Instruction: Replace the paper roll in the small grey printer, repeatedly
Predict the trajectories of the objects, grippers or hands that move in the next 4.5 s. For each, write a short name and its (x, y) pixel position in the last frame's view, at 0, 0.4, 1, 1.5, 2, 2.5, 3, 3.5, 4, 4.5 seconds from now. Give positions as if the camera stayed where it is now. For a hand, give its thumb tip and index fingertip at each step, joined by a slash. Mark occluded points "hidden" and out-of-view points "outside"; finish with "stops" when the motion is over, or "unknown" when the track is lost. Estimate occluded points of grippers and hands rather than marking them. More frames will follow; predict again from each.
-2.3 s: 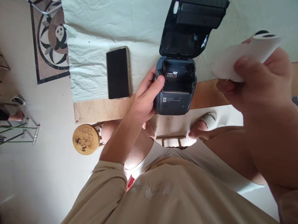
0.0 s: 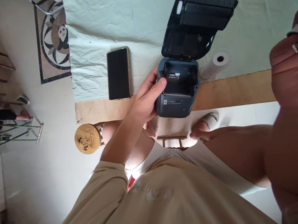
white paper roll with wide black core: hidden (197, 68) (179, 73) (177, 90) (178, 94) (179, 98) (176, 107) (174, 109) (175, 109) (176, 107)
left hand: (164, 75)/(171, 72) (166, 76)/(172, 70) (166, 79)/(173, 72) (160, 80)/(172, 72) (175, 102)/(171, 69) (176, 102)/(172, 67) (175, 102)/(168, 70) (172, 92)/(169, 71) (175, 84)/(172, 70) (174, 91)/(175, 74)

